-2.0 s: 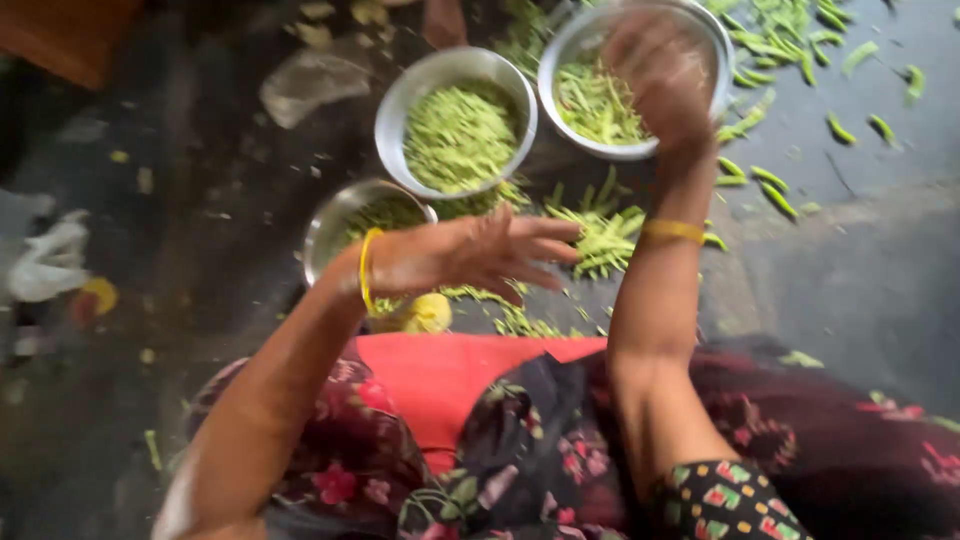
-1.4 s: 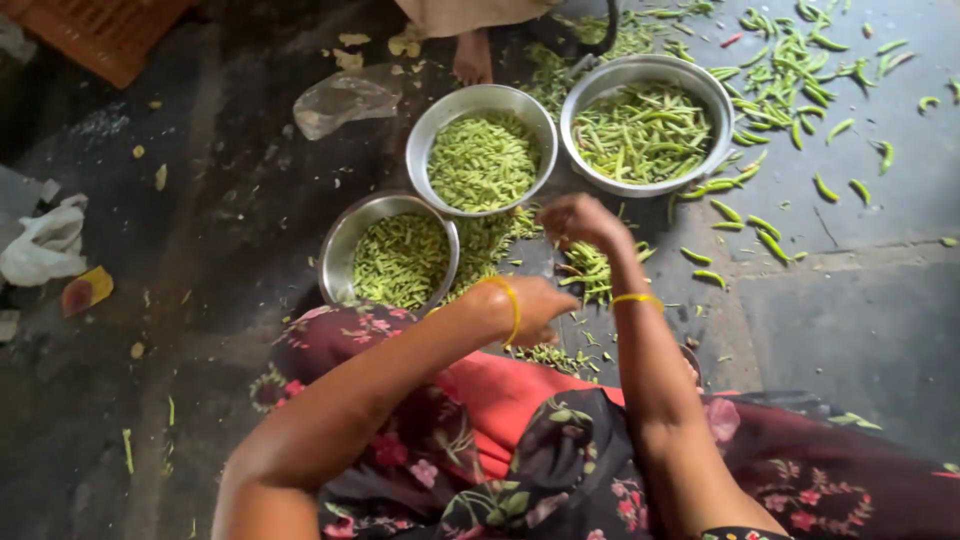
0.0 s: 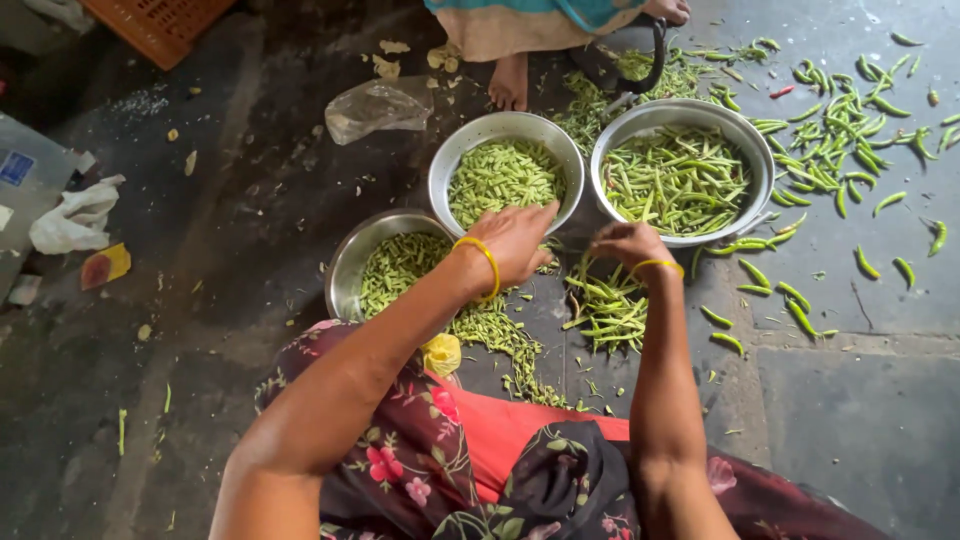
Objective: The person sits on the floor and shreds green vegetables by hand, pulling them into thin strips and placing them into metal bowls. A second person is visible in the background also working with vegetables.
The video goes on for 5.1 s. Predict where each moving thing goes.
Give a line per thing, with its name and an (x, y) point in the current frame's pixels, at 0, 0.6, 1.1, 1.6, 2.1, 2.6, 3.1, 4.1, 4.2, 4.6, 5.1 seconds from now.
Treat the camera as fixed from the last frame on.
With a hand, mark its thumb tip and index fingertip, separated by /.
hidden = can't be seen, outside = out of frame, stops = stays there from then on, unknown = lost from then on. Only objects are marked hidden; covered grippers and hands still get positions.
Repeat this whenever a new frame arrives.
thin green bean pod: (585, 261) (533, 188) (517, 178) (515, 173) (509, 195) (489, 164) (532, 210) (510, 204) hidden hidden hidden
left hand: (544, 255)/(547, 205) (530, 186)/(526, 180) (509, 171)/(517, 173) (508, 173)/(503, 170) (509, 164)/(519, 170) (482, 164)/(491, 151) (522, 203)/(523, 153) (506, 200)/(508, 195) (519, 184)/(521, 179) (538, 198)/(536, 193) (512, 179)/(507, 176)
right hand: (593, 244)/(595, 242) (540, 189)/(550, 186) (531, 179)/(538, 185) (523, 180)/(527, 172) (531, 179)/(537, 184) (638, 189)/(643, 172) (513, 211)/(517, 182) (509, 202)/(531, 205) (525, 187)/(537, 196) (613, 159)/(602, 169) (519, 185)/(526, 174)

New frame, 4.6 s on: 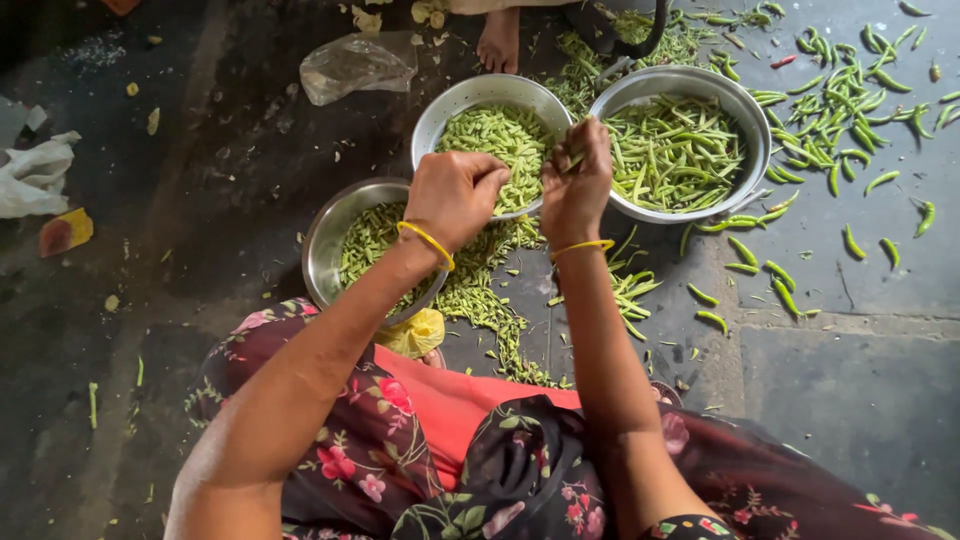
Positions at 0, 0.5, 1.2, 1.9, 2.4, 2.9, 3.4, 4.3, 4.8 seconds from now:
left hand: (506, 170)/(505, 165) (479, 150)/(476, 147) (467, 118)/(477, 125) (480, 134)/(474, 114) (479, 156)/(476, 141) (448, 166)/(456, 162) (481, 152)/(481, 140) (514, 190)/(512, 185) (514, 191)/(510, 186)
right hand: (590, 128)/(578, 138) (485, 156)/(493, 144) (478, 158)/(487, 154) (459, 167)/(484, 155) (482, 154)/(495, 154) (483, 161)/(480, 153) (495, 153)/(512, 158) (686, 176)/(677, 173) (670, 154)/(668, 141)

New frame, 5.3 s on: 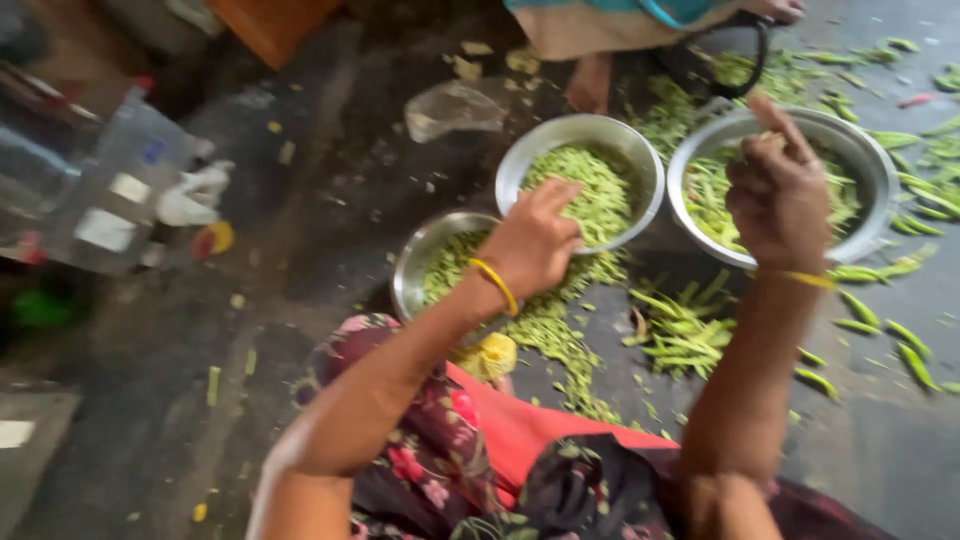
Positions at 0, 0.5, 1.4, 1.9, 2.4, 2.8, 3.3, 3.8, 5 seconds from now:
thin green bean pod: hidden hidden hidden hidden hidden hidden (547, 193) hidden (571, 191)
left hand: (574, 244)/(569, 237) (539, 298)/(545, 288) unknown
right hand: (762, 145)/(773, 108) (507, 261)/(504, 267) outside (646, 78)/(648, 54) outside (730, 206)/(718, 193) (568, 199)/(565, 183) (650, 177)/(642, 176) (577, 196)/(588, 186)

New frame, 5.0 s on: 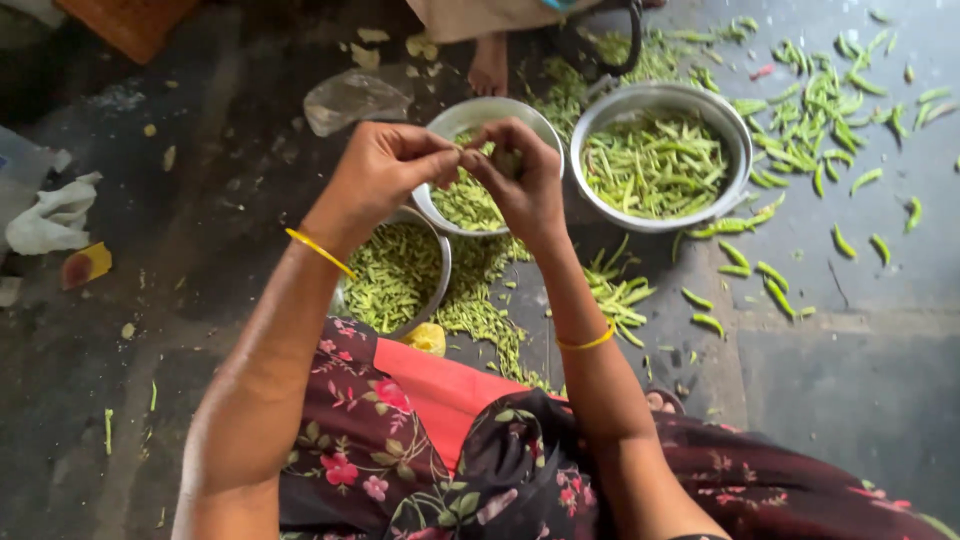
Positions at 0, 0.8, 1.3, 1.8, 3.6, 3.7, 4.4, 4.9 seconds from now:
thin green bean pod: (461, 148) (434, 159) (419, 165) (458, 176) (482, 340) hidden hidden hidden
left hand: (451, 159)/(460, 160) (430, 144)/(440, 136) (406, 160)/(410, 160) (446, 173)/(440, 170) (482, 355)/(492, 324) (487, 365)/(502, 334) (492, 347)/(490, 322) (517, 349)/(522, 323)
right hand: (466, 153)/(475, 143) (433, 176)/(437, 151) (802, 119)/(835, 137) (533, 155)/(536, 138) (566, 135)/(561, 135) (507, 169)/(500, 175) (539, 263)/(540, 264) (587, 281)/(585, 279)

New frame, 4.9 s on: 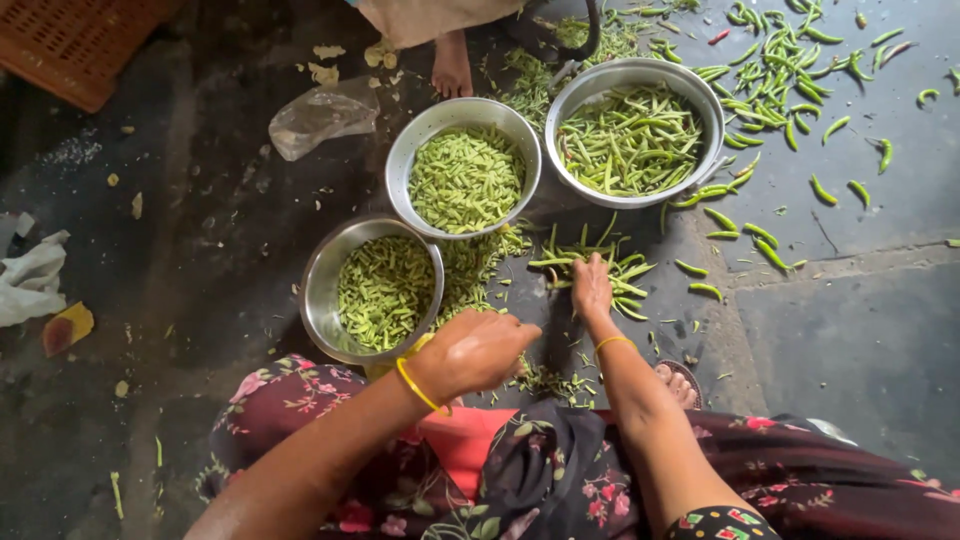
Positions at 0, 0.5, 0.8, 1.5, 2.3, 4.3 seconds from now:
small bunch of green pods: (591, 266) (607, 226) (684, 183) (597, 188) (402, 199) (373, 191)
left hand: (520, 369)/(521, 340) (504, 329)/(510, 282) (531, 270)/(517, 189) (515, 225)/(525, 213) (451, 197)/(454, 193) (415, 182)/(417, 177)
right hand: (580, 273)/(577, 270) (606, 212)/(617, 212) (686, 170)/(682, 173) (514, 223)/(487, 204) (468, 223)/(450, 178) (630, 165)/outside

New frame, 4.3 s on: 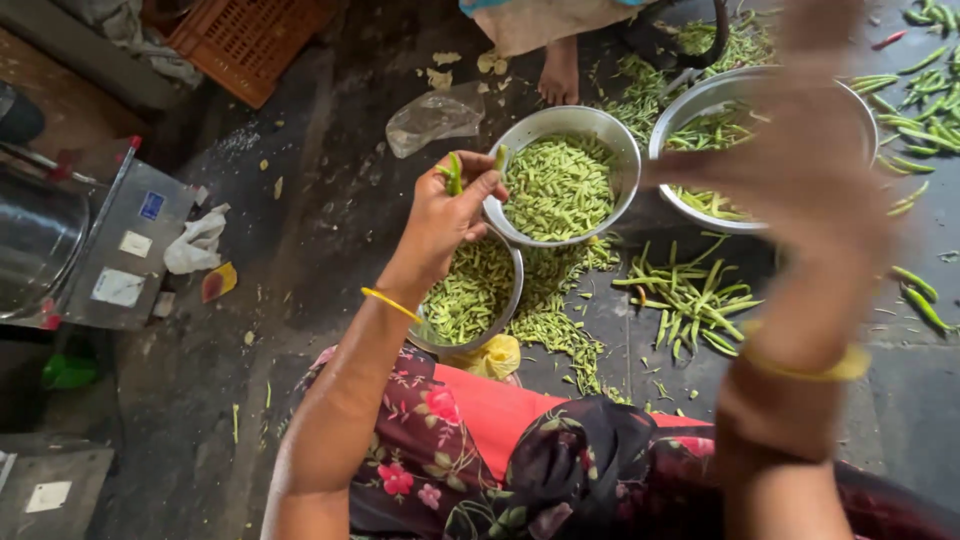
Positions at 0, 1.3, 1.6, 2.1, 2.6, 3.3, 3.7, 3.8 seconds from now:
small bunch of green pods: (454, 174) (461, 190) (475, 178) (472, 181) (516, 200) (494, 187) hidden hidden
left hand: (495, 171)/(498, 167) (475, 195)/(468, 188) (483, 178)/(480, 168) (495, 186)/(487, 178) (549, 196)/(557, 188) (491, 158)/(537, 183) (502, 160)/(557, 176) (494, 160)/(556, 175)
right hand: (703, 154)/outside (722, 84)/(803, 49) (496, 186)/(482, 152) (507, 197)/(514, 187) (595, 140)/(590, 144) (532, 220)/(526, 183) (521, 210)/(514, 174) (518, 213)/(514, 177)

